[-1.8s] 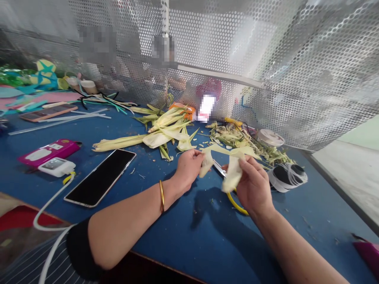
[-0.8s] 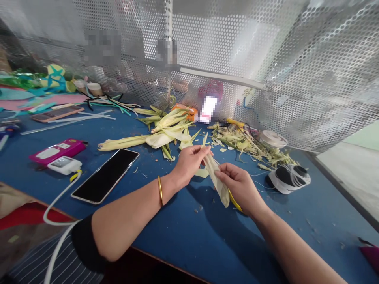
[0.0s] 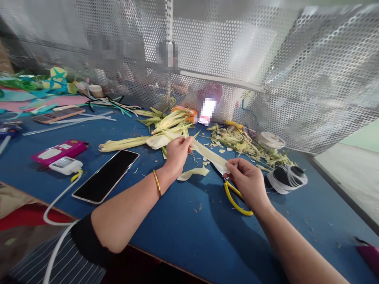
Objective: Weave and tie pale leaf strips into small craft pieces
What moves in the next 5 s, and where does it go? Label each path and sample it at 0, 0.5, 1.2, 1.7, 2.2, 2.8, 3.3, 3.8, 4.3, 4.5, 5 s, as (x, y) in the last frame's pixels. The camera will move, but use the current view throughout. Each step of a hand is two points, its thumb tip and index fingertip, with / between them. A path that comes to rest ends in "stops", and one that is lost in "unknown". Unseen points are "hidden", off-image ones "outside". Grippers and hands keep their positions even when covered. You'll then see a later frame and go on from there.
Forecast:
scissors with yellow and red handles: (232, 189) (232, 189) (226, 175) (230, 170) (229, 178) (229, 179) (245, 168) (239, 169) (232, 173) (233, 176) (248, 174)
wide pale corn husk strip: (210, 156) (220, 169) (202, 146) (194, 138) (202, 143) (202, 146) (205, 155) (197, 201) stops
narrow pale corn husk strip: (194, 173) (194, 173) (194, 173) (194, 173) (194, 173) (194, 173) (194, 173) (202, 170) (212, 161) (213, 159) (216, 163)
left hand: (192, 135)/(191, 138) (218, 165)/(214, 171) (199, 145)/(200, 151) (192, 139)/(194, 145) (199, 143)/(199, 149) (201, 145)/(200, 152) (207, 154)/(203, 162) (196, 172)/(195, 172) (216, 163)/(210, 162) (214, 162)/(207, 162) (210, 155)/(207, 158)
right hand: (225, 163)/(226, 168) (226, 164)/(221, 167) (234, 183)/(227, 167) (221, 181)/(223, 159) (218, 179)/(219, 165) (217, 177)/(214, 167) (243, 160)/(232, 156) (235, 161)/(228, 160) (218, 173)/(223, 161) (212, 176)/(222, 163) (228, 166)/(237, 158)

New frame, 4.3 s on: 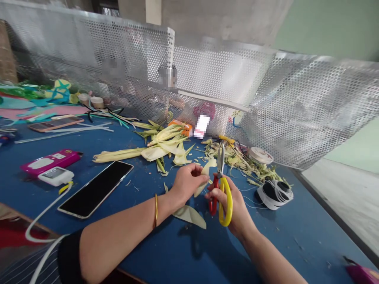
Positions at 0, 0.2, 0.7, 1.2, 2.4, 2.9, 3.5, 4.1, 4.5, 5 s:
scissors with yellow and red handles: (221, 188) (223, 191) (236, 189) (240, 188) (224, 206) (224, 206) (224, 206) (224, 206) (224, 206) (221, 199)
narrow pale corn husk strip: (205, 175) (205, 173) (209, 178) (211, 177) (210, 180) (196, 168) (205, 176) (209, 170) (212, 181) (198, 174)
left hand: (209, 177)/(203, 176) (207, 176)/(201, 176) (203, 169)/(200, 172) (201, 168)/(196, 164) (210, 183)/(207, 186) (199, 169)/(193, 175) (206, 176)/(203, 181) (188, 157)/(187, 164) (210, 178)/(214, 168) (201, 171)/(198, 178)
right hand: (210, 187)/(215, 176) (204, 190)/(215, 178) (220, 180)/(229, 173) (223, 178)/(232, 171) (216, 183)/(216, 189) (242, 219)/(243, 226) (212, 184)/(215, 190) (231, 176)/(233, 176) (219, 182)/(221, 182) (229, 202)/(225, 193)

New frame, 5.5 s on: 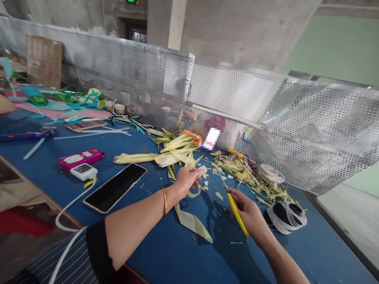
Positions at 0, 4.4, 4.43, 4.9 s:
scissors with yellow and red handles: (232, 201) (255, 201) (256, 200) (282, 241)
left hand: (204, 171)/(201, 177) (201, 164)/(201, 170) (201, 164)/(201, 169) (203, 165)/(204, 171)
right hand: (226, 204)/(225, 191) (245, 191)/(242, 189) (245, 191)/(242, 189) (283, 241)/(276, 229)

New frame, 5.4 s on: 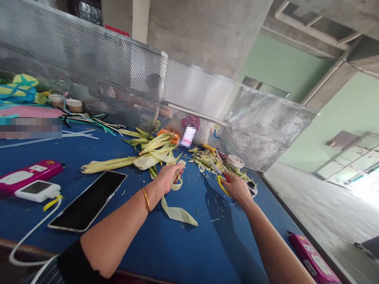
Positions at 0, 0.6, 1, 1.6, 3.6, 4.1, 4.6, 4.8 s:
scissors with yellow and red handles: (222, 178) (229, 193) (223, 188) (212, 193) (219, 184) (216, 182) (217, 184) (202, 180)
left hand: (184, 164)/(184, 169) (186, 166)/(186, 170) (188, 166)/(187, 171) (190, 167)/(188, 173) (182, 160)/(180, 164) (179, 160)/(178, 164) (184, 164)/(183, 168) (184, 165)/(183, 170)
right hand: (223, 181)/(221, 176) (224, 188)/(221, 187) (217, 186)/(215, 182) (210, 191)/(208, 187) (218, 186)/(216, 181) (215, 181)/(213, 177) (215, 180)/(212, 178) (204, 180)/(202, 176)

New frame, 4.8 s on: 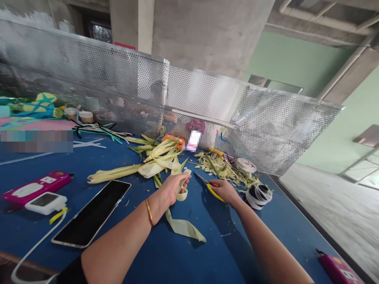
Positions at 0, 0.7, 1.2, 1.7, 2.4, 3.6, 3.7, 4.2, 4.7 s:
scissors with yellow and red handles: (210, 188) (234, 197) stops
narrow pale corn husk strip: (183, 188) (200, 200) (217, 197) (210, 199) (211, 198) (210, 197) (211, 196) stops
left hand: (190, 172)/(189, 178) (208, 185)/(202, 190) (215, 205)/(212, 206) (211, 191)/(206, 194) (214, 191)/(211, 197) (213, 190)/(207, 194) (213, 190)/(207, 195) (208, 187)/(203, 192) (198, 181)/(194, 185)
right hand: (212, 187)/(210, 183) (204, 186)/(202, 191) (223, 182)/(222, 187) (209, 192)/(212, 200) (210, 193)/(209, 199) (208, 193)/(206, 197) (208, 193)/(206, 196) (213, 192)/(214, 197) (228, 190)/(226, 193)

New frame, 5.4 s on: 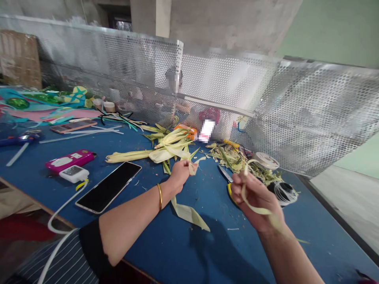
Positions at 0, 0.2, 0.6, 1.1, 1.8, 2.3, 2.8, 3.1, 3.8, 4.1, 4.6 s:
wide pale corn husk strip: (189, 214) (189, 214) (189, 214) (196, 218) (213, 182) (215, 184) (214, 188) (213, 189) (228, 174) (260, 188) (214, 183)
narrow pale corn husk strip: (249, 197) (215, 187) (211, 198) (222, 204) stops
left hand: (200, 166)/(196, 169) (214, 178)/(208, 183) (218, 188)/(211, 191) (198, 215)/(200, 214) (214, 177)/(208, 180) (220, 180)/(214, 184) (222, 180)/(216, 186) (222, 181)/(215, 187) (204, 169)/(201, 173) (197, 164)/(194, 168) (223, 181)/(221, 181)
right hand: (244, 179)/(243, 181) (219, 180)/(220, 185) (214, 184)/(217, 179) (229, 187)/(231, 176) (214, 183)/(214, 192) (216, 181)/(215, 186) (217, 183)/(215, 186) (216, 184)/(213, 183) (237, 178)/(235, 184) (255, 179)/(258, 191) (218, 178)/(221, 191)

